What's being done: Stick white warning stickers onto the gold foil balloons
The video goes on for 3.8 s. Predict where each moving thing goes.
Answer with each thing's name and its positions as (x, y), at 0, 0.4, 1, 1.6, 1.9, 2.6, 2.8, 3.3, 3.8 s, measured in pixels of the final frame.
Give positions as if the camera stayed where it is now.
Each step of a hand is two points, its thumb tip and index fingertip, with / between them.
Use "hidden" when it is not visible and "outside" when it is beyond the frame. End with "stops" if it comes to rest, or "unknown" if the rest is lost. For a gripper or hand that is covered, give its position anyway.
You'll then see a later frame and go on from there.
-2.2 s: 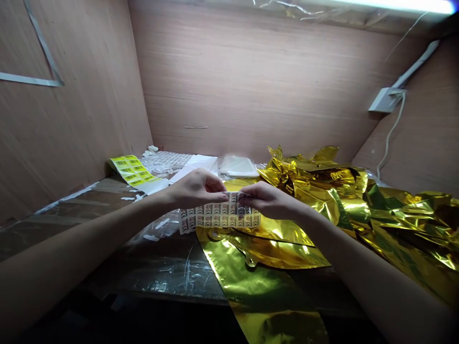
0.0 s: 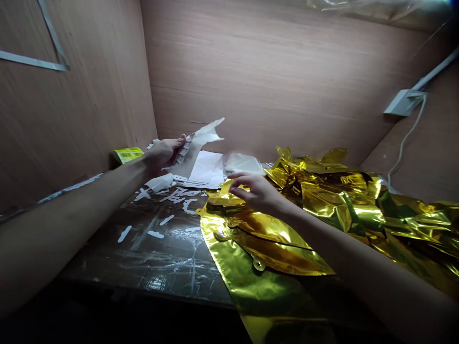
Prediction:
white warning sticker sheet: (194, 148) (224, 256) (261, 280) (261, 281) (261, 281) (257, 279) (246, 267) (181, 182) (187, 214)
gold foil balloon: (267, 220) (267, 220) (267, 226) (268, 228) (269, 229) (273, 219) (281, 190) (291, 192) (290, 197)
left hand: (187, 141)/(193, 149) (230, 219)/(210, 221) (237, 261)/(237, 262) (237, 263)/(237, 264) (237, 261)/(236, 267) (242, 257)/(237, 258) (246, 238)/(231, 244) (197, 174)/(182, 176) (206, 208)/(187, 207)
right hand: (232, 190)/(231, 194) (225, 195)/(227, 201) (227, 201)/(226, 206) (227, 201)/(225, 205) (226, 202)/(225, 205) (232, 192)/(231, 194) (246, 201)/(248, 206) (260, 238)/(250, 220) (265, 227)/(267, 234)

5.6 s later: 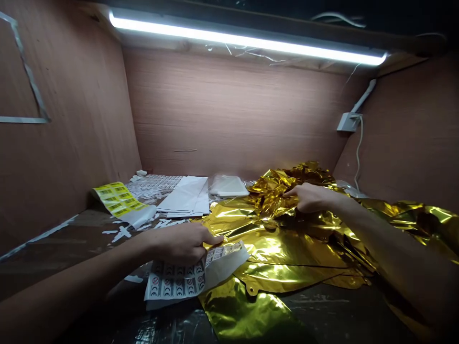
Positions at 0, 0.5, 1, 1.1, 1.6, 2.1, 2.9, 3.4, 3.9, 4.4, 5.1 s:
white warning sticker sheet: (192, 274) (203, 262) (211, 257) (213, 255) (214, 260) (215, 261) (213, 267) (214, 266) (214, 269) (211, 273) (204, 253)
left hand: (201, 250)/(227, 242) (213, 241)/(229, 235) (226, 241)/(223, 236) (228, 240)/(222, 243) (226, 240)/(227, 245) (227, 240)/(229, 244) (228, 243)/(228, 246) (228, 240)/(225, 243) (231, 240)/(226, 249) (231, 244)/(220, 256) (216, 236)/(206, 247)
right hand: (304, 205)/(285, 196) (233, 223)/(228, 227) (228, 243)/(226, 232) (229, 242)/(227, 232) (229, 237)/(229, 236) (229, 239)/(229, 235) (229, 240)/(227, 240) (230, 237)/(230, 238) (232, 234)/(232, 241) (232, 236)/(229, 235) (228, 223)/(225, 225)

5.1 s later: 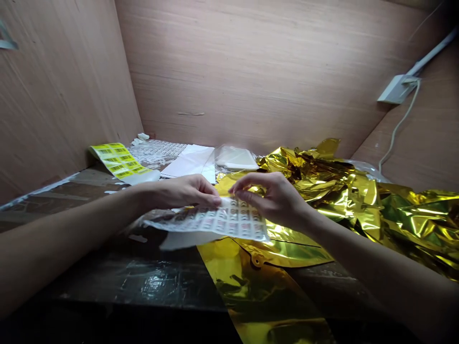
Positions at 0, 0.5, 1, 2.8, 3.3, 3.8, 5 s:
white warning sticker sheet: (209, 221) (175, 247) hidden (157, 286) (173, 268) (174, 269) (182, 255)
gold foil balloon: (276, 227) (276, 227) (264, 222) hidden (270, 205) (269, 209) (267, 210)
left hand: (223, 205)/(211, 215) (182, 224)/(183, 229) unknown
right hand: (238, 192)/(234, 194) (224, 189)/(225, 194) (223, 194)/(225, 201) unknown

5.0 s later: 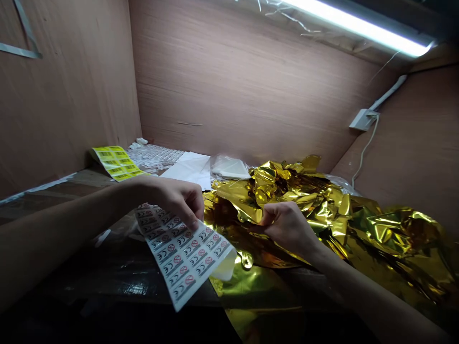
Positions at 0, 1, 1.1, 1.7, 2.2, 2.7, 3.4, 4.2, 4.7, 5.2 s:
white warning sticker sheet: (184, 251) (206, 297) (212, 280) (206, 270) (211, 250) (205, 229) (198, 228) (242, 280) stops
gold foil balloon: (258, 215) (268, 209) (269, 209) (307, 195) (301, 196) stops
gold foil balloon: (274, 226) (274, 226) (274, 226) (274, 226) (274, 226) (274, 226) (274, 226) (256, 231) stops
left hand: (197, 233)/(193, 237) (217, 269)/(212, 273) (218, 254)/(212, 260) (225, 246)/(223, 253) (229, 234)/(215, 236) (232, 208)/(221, 214) (223, 212)/(209, 218) (245, 254)/(236, 254) (244, 254)/(235, 255) (241, 255)/(234, 254)
right hand: (253, 226)/(267, 230) (248, 240)/(241, 239) (248, 235)/(239, 236) (310, 197)/(310, 202) (277, 170)/(267, 170) (230, 209)/(227, 204) (230, 199)/(228, 199) (212, 204)/(209, 210) (213, 205)/(212, 212) (213, 207)/(212, 214)

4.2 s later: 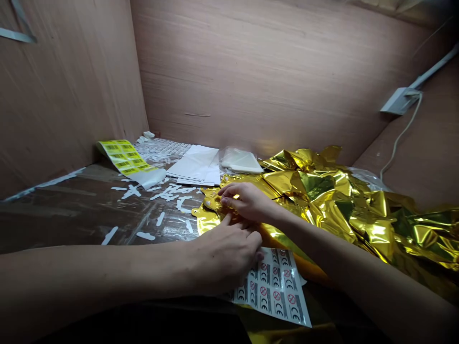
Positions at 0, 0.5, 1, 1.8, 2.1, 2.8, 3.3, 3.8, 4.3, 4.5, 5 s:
white warning sticker sheet: (258, 285) (257, 284) (256, 282) (258, 282) (241, 258) (225, 256) (222, 258) (224, 258) (218, 263) (220, 262) (215, 261)
gold foil balloon: (274, 231) (273, 231) (272, 231) (278, 227) (275, 200) stops
left hand: (260, 256)/(250, 255) (259, 256)/(249, 256) (255, 256)/(248, 255) (260, 258)/(254, 256) (253, 234)/(242, 239) (261, 225)/(236, 238) (252, 229)/(232, 237) (255, 232)/(249, 239) (254, 232)/(244, 240) (257, 232)/(242, 240) (251, 236)/(241, 242)
right hand: (222, 199)/(219, 206) (223, 200)/(222, 208) (223, 203)/(222, 210) (217, 198)/(222, 195) (243, 201)/(245, 203) (259, 223)/(255, 226) (260, 230)/(253, 229) (259, 230)/(256, 226) (259, 231)/(255, 234) (262, 228)/(257, 236) (259, 233)/(254, 238)

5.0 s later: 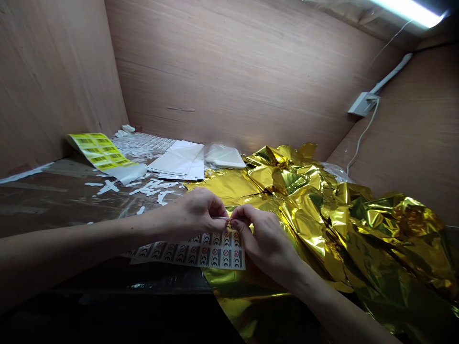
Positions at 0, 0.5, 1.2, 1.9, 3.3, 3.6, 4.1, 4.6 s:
white warning sticker sheet: (194, 249) (196, 249) (190, 253) (204, 307) (219, 270) (220, 260) (183, 263) (196, 207)
gold foil balloon: (247, 192) (247, 192) (247, 192) (247, 192) (243, 203) (244, 202) (247, 198) (250, 190)
left hand: (228, 225)/(220, 232) (231, 223)/(220, 230) (234, 223)/(213, 232) (233, 280)/(240, 295) (233, 236)/(227, 242) (234, 229)/(231, 232) (228, 208)/(227, 211) (228, 197)/(223, 191)
right hand: (236, 222)/(231, 226) (236, 223)/(230, 224) (235, 223)/(231, 222) (218, 187)/(217, 192) (244, 220)/(245, 186) (250, 223)/(249, 187) stops

